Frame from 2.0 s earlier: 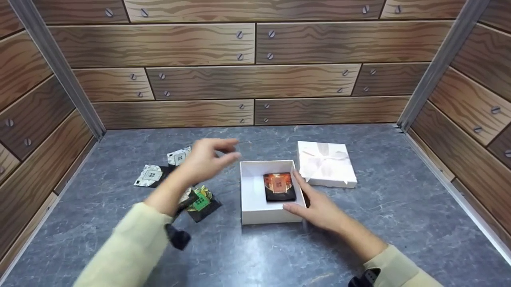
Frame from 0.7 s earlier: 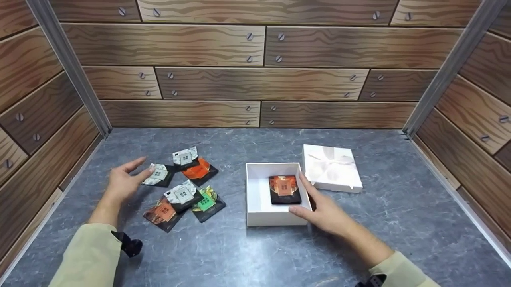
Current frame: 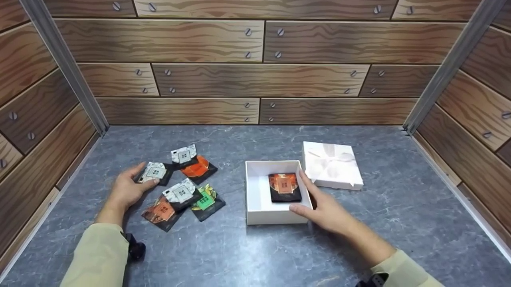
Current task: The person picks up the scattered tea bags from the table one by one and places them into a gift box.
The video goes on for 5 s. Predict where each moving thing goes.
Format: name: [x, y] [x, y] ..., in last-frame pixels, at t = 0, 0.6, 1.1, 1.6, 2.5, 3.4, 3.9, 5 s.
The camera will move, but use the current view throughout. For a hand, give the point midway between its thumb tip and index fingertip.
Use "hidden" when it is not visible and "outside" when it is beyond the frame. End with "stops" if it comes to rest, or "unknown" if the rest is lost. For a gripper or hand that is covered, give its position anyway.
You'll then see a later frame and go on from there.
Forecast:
white and black tea bag: [156, 173] [155, 173] [155, 173] [155, 173] [156, 172] [154, 172] [150, 167] [193, 143]
left hand: [163, 173] [163, 174] [162, 174] [162, 175] [163, 175] [160, 174] [155, 167] [194, 144]

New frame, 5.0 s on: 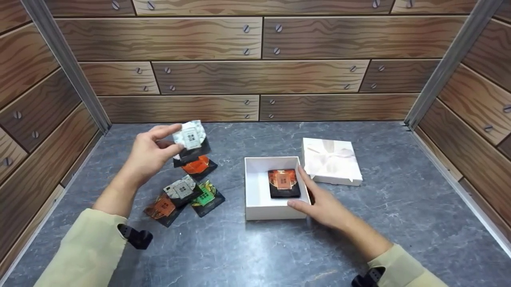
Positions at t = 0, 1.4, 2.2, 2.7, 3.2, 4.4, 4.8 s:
white and black tea bag: [192, 140] [270, 164] [286, 176] [286, 177] [286, 178] [283, 180] [283, 180]
left hand: [193, 141] [271, 162] [288, 173] [287, 176] [288, 178] [263, 158] [209, 150]

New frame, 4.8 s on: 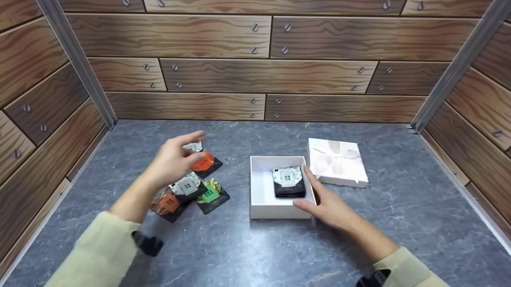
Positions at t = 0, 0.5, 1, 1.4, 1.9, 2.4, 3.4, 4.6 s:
white and black tea bag: [188, 188] [188, 188] [188, 188] [188, 186] [188, 185] [188, 185] [185, 184] [207, 154]
left hand: [215, 148] [182, 168] [189, 181] [195, 184] [195, 186] [195, 186] [194, 186] [206, 154]

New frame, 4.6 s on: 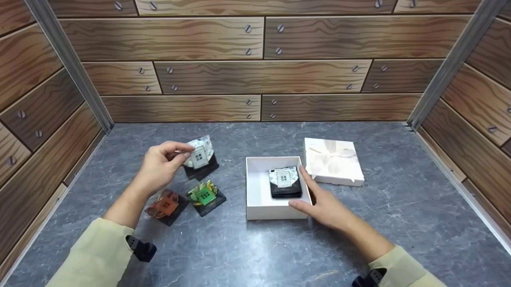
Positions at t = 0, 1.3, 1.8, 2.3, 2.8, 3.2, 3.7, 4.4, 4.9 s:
white and black tea bag: [200, 157] [267, 162] [279, 172] [284, 176] stops
left hand: [201, 156] [268, 163] [281, 170] [285, 178] [283, 184] [286, 182] [288, 182] [261, 160] [195, 172]

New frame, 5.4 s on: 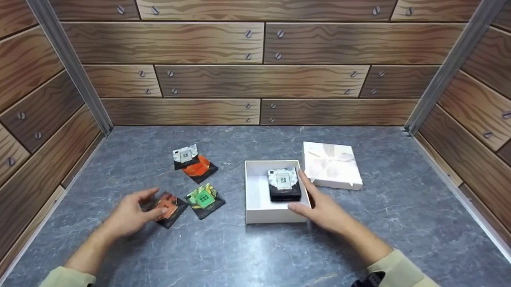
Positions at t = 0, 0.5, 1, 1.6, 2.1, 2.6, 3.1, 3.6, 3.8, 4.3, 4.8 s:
copper-orange and black tea bag: [167, 209] [168, 208] [168, 208] [169, 206] [169, 206] [169, 205] [166, 200] [165, 179] [166, 172] [199, 150] [238, 148]
left hand: [174, 200] [177, 205] [176, 206] [177, 206] [178, 206] [178, 205] [169, 197] [165, 177] [168, 167] [199, 153] [238, 150]

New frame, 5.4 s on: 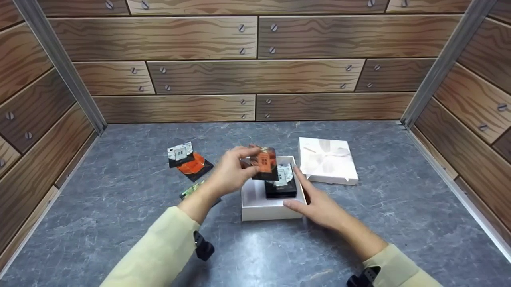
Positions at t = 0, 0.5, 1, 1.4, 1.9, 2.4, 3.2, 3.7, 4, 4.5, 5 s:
copper-orange and black tea bag: [263, 163] [277, 173] [281, 175] stops
left hand: [267, 163] [281, 171] [286, 173] [286, 174] [286, 176] [285, 175] [280, 172] [251, 153] [218, 158] [193, 182] [203, 194]

